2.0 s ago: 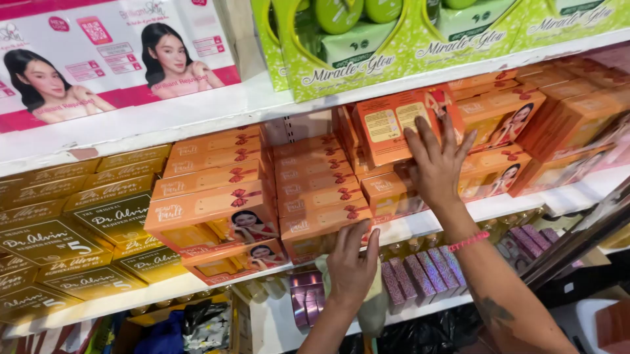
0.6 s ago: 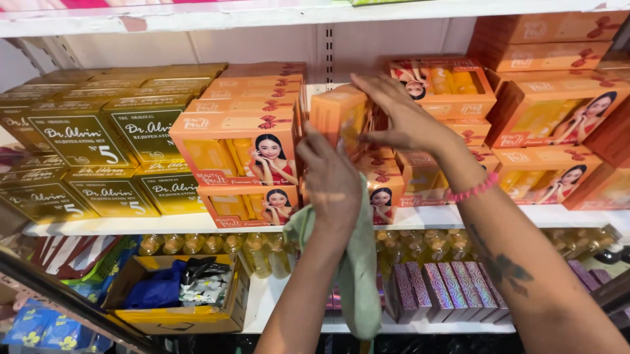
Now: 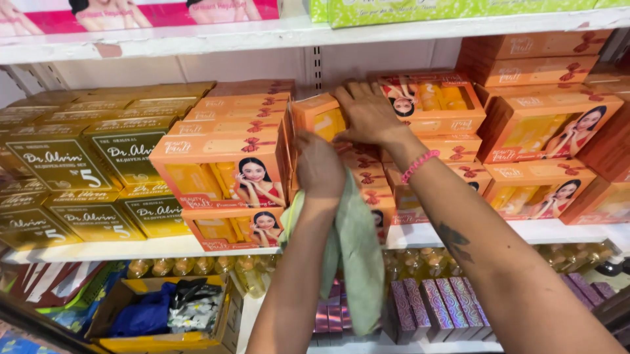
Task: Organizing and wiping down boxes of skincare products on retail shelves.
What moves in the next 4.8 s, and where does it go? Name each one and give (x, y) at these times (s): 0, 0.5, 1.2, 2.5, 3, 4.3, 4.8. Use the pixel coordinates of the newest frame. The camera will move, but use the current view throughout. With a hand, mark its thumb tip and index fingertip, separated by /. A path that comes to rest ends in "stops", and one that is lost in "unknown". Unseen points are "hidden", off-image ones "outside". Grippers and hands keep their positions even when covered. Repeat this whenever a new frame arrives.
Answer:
green cleaning cloth: (352, 246) (353, 239) (358, 230) (438, 227) (445, 236) (339, 263) (343, 257)
orange skincare box: (325, 120) (326, 111) (324, 112) (357, 114) (357, 114) hidden hidden
orange skincare box: (431, 102) (431, 102) (431, 102) (471, 116) (476, 126) (337, 103) (335, 109)
left hand: (324, 151)/(298, 129) (327, 150)/(297, 126) (322, 136)/(313, 121) (430, 120)/(408, 131) (415, 133)/(392, 152) (345, 160)/(333, 159) (337, 162)/(300, 140)
right hand: (338, 140)/(335, 90) (334, 110)/(340, 77) (334, 105)/(331, 76) (441, 168)/(456, 136) (474, 157)/(481, 153) (369, 100)/(370, 102) (357, 112)/(343, 84)

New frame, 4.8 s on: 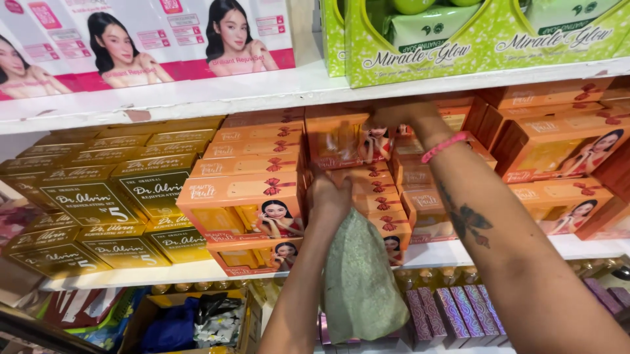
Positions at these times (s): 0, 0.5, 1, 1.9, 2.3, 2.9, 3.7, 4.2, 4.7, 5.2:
green cleaning cloth: (360, 275) (355, 261) (368, 268) (407, 253) (392, 268) (375, 260) (413, 289) (476, 312) (530, 305) (605, 341)
orange skincare box: (433, 155) (433, 155) (430, 158) (428, 151) (411, 153) (350, 140) (345, 153) stops
left hand: (348, 179)/(309, 159) (333, 172)/(301, 155) (373, 178)/(361, 184) (382, 156)/(364, 126) (369, 179)/(358, 165) (330, 167)/(304, 156) (398, 192)/(385, 173) (465, 216)/(450, 206) (512, 257)/(492, 249) (580, 284)/(554, 271)
right hand: (366, 129)/(350, 100) (353, 153)/(351, 113) (459, 154)/(478, 135) (478, 157)/(486, 128) (433, 163)/(462, 123) (378, 157)/(405, 118) (454, 211)/(451, 190) (467, 280)/(467, 246) (522, 287)/(520, 253) (600, 331)/(600, 286)

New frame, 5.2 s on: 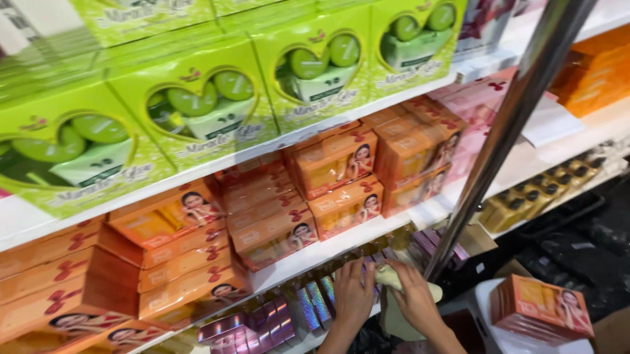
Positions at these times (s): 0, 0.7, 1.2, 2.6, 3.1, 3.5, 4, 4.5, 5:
green cleaning cloth: (396, 300) (546, 305) outside (578, 298) (582, 288) (575, 262) (581, 280) (586, 270) (599, 272)
orange skincare box: (546, 305) (546, 305) (546, 305) (561, 313) (562, 313) (580, 304) (559, 274) (557, 286) (563, 287)
left hand: (371, 267)/(362, 259) (495, 286)/(487, 274) (512, 302)/(504, 289) (542, 304)/(519, 302) (569, 309)/(550, 293) (557, 294)/(547, 287) (524, 281)/(539, 283) (551, 274)/(542, 275) (567, 276)/(552, 276)
right hand: (395, 292)/(389, 261) (539, 289)/(544, 267) outside (560, 315)/(569, 299) (582, 283)/(577, 283) (562, 260)/(570, 258) (556, 312)/(560, 299) (581, 271)/(597, 269) (610, 265)/(609, 268)

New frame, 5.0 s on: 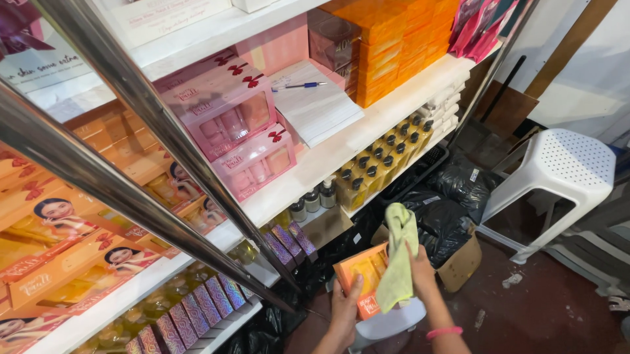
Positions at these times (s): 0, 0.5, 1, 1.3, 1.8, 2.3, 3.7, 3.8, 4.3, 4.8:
green cleaning cloth: (398, 256) (383, 272) (386, 276) (387, 283) (351, 302) (351, 302) (351, 302) (351, 302) (351, 302) (367, 294)
orange skincare box: (368, 279) (359, 284) (337, 297) (331, 311) (187, 348) outside outside outside stops
left hand: (358, 277)/(354, 273) (354, 286)/(348, 284) (319, 300)/(315, 298) (305, 314)/(301, 303) outside outside outside outside outside/(77, 352) (319, 312)/(314, 286)
right hand: (406, 246)/(410, 246) (392, 270)/(402, 268) (393, 296)/(397, 280) (376, 286)/(381, 284) outside/(203, 315) outside outside outside (136, 353)/(119, 330) (358, 313)/(377, 286)

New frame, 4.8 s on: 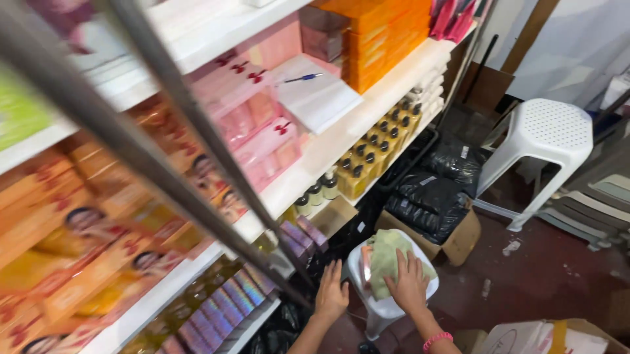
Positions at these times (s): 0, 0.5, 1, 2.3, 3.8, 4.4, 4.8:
green cleaning cloth: (391, 258) (395, 253) (400, 254) (402, 231) (376, 266) stops
orange skincare box: (370, 265) (378, 258) (386, 269) (395, 272) (294, 295) outside outside
left hand: (346, 282)/(337, 259) (375, 267)/(360, 263) (375, 257)/(368, 268) (382, 281)/(367, 264) (260, 309)/(245, 299) outside outside
right hand: (384, 277)/(398, 248) (394, 265)/(412, 237) (405, 262)/(413, 240) (399, 234)/(400, 229) unknown

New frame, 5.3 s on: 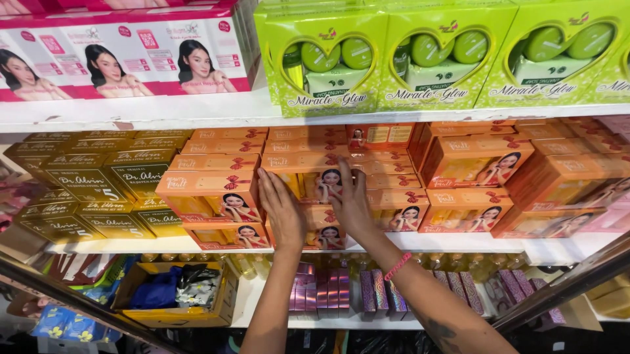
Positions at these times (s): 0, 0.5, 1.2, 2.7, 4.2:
left hand: (287, 199)/(270, 171) (329, 209)/(302, 187) (565, 339)/(573, 307) outside outside
right hand: (331, 198)/(342, 157) (347, 206)/(373, 168) (581, 335)/(616, 317) outside outside

